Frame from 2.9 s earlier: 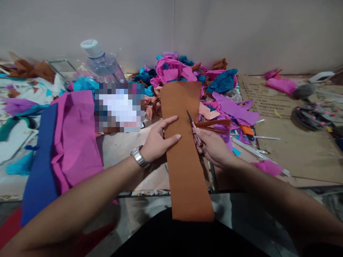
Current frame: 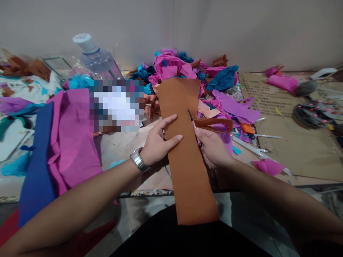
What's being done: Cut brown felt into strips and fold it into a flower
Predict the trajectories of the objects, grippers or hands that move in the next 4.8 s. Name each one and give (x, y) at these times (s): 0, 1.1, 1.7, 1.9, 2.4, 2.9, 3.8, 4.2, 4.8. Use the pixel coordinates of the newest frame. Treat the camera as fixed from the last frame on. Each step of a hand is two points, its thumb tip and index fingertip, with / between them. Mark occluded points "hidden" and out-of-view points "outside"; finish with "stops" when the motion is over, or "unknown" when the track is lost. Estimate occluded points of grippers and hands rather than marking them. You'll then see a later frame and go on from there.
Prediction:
left hand: (183, 137)/(177, 117) (184, 139)/(178, 117) (182, 136)/(176, 115) (182, 137)/(176, 116) (182, 137)/(176, 116) (185, 140)/(179, 118) (188, 144)/(182, 121) stops
right hand: (194, 128)/(187, 131) (195, 127)/(188, 131) (195, 128)/(199, 142) (195, 128)/(198, 141) (195, 128)/(196, 141) (197, 126)/(199, 141) (196, 126)/(191, 131) stops

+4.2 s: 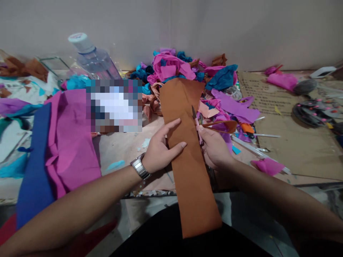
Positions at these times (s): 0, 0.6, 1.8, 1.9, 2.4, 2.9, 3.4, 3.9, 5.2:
brown felt sheet: (189, 154) (189, 154) (182, 153) (182, 153) (174, 152) (174, 152) (174, 152) (174, 152) (177, 153)
pink-handled scissors: (197, 126) (197, 126) (195, 128) (195, 128) (193, 130) stops
left hand: (187, 144)/(181, 121) (187, 145)/(182, 121) (176, 126)/(171, 113) (176, 126)/(171, 115) (171, 123)/(167, 117) (167, 121)/(164, 117) (168, 121)/(165, 118) (171, 122)/(166, 117) (171, 126)/(168, 121)
right hand: (196, 125)/(190, 130) (195, 126)/(190, 131) (194, 126)/(195, 139) (194, 126)/(196, 140) (194, 128)/(193, 139) (192, 131)/(188, 140) (192, 132)/(186, 137) (194, 129)/(188, 136) (194, 128)/(196, 143)

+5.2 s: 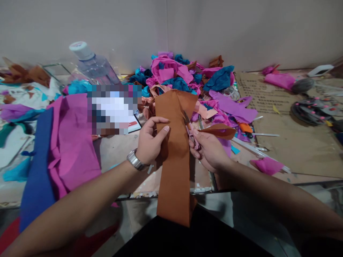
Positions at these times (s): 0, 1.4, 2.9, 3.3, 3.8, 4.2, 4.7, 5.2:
left hand: (169, 127)/(166, 122) (170, 125)/(166, 113) (172, 128)/(168, 113) (172, 127)/(167, 113) (169, 126)/(166, 112) (170, 126)/(165, 112) (173, 130)/(169, 115) (174, 132)/(168, 114)
right hand: (192, 129)/(195, 143) (191, 130)/(190, 140) (191, 130)/(189, 139) (192, 129)/(188, 136) (192, 131)/(187, 138) (192, 131)/(188, 138) (194, 129)/(194, 141) (194, 129)/(189, 135)

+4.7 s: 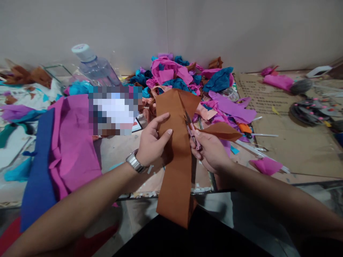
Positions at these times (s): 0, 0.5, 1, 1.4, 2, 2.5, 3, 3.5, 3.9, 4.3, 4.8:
left hand: (173, 130)/(169, 115) (173, 132)/(168, 115) (175, 133)/(167, 112) (177, 138)/(175, 117) (177, 140)/(170, 113) stops
right hand: (193, 130)/(194, 141) (193, 129)/(189, 135) (192, 130)/(192, 142) (191, 129)/(191, 140) (191, 130)/(191, 140) (193, 128)/(194, 139) (194, 128)/(193, 138) (192, 131)/(193, 140) (193, 130)/(192, 138) stops

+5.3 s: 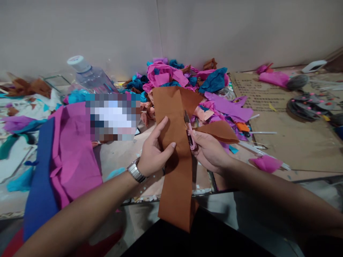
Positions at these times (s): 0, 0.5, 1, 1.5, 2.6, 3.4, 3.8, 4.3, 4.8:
pink-handled scissors: (190, 132) (190, 132) (191, 131) (192, 129) (191, 125) (191, 130) stops
left hand: (176, 144)/(168, 118) (177, 145)/(168, 118) (177, 144)/(168, 118) (178, 147)/(171, 120) (165, 117)/(153, 92) (180, 86)/(174, 87) (171, 69)/(168, 81) (170, 109)/(169, 107) (168, 109)/(167, 106)
right hand: (189, 131)/(190, 139) (189, 131)/(187, 139) (191, 130)/(190, 138) (192, 128)/(193, 141) (193, 127)/(190, 139) (190, 131)/(191, 139) (190, 129)/(188, 138) stops

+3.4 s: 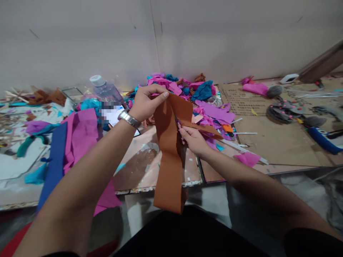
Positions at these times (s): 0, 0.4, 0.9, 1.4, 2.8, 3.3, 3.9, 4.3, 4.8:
pink-handled scissors: (180, 128) (180, 127) (181, 127) (180, 128) (176, 133) (176, 136) (177, 135) (180, 133) (182, 137)
left hand: (170, 96)/(167, 96) (163, 84)/(162, 92) (164, 113)/(164, 112) (162, 113)/(162, 111) (159, 117)/(158, 112) (159, 118)/(158, 113) (159, 118)/(159, 114) (161, 119)/(158, 114) (164, 122)/(161, 116)
right hand: (179, 129)/(181, 137) (179, 128)/(179, 136) (179, 128)/(177, 133) (179, 128)/(179, 134) (178, 131)/(174, 131) (176, 139)/(174, 135) (174, 142)/(172, 137) (180, 129)/(180, 136) (180, 126)/(177, 133)

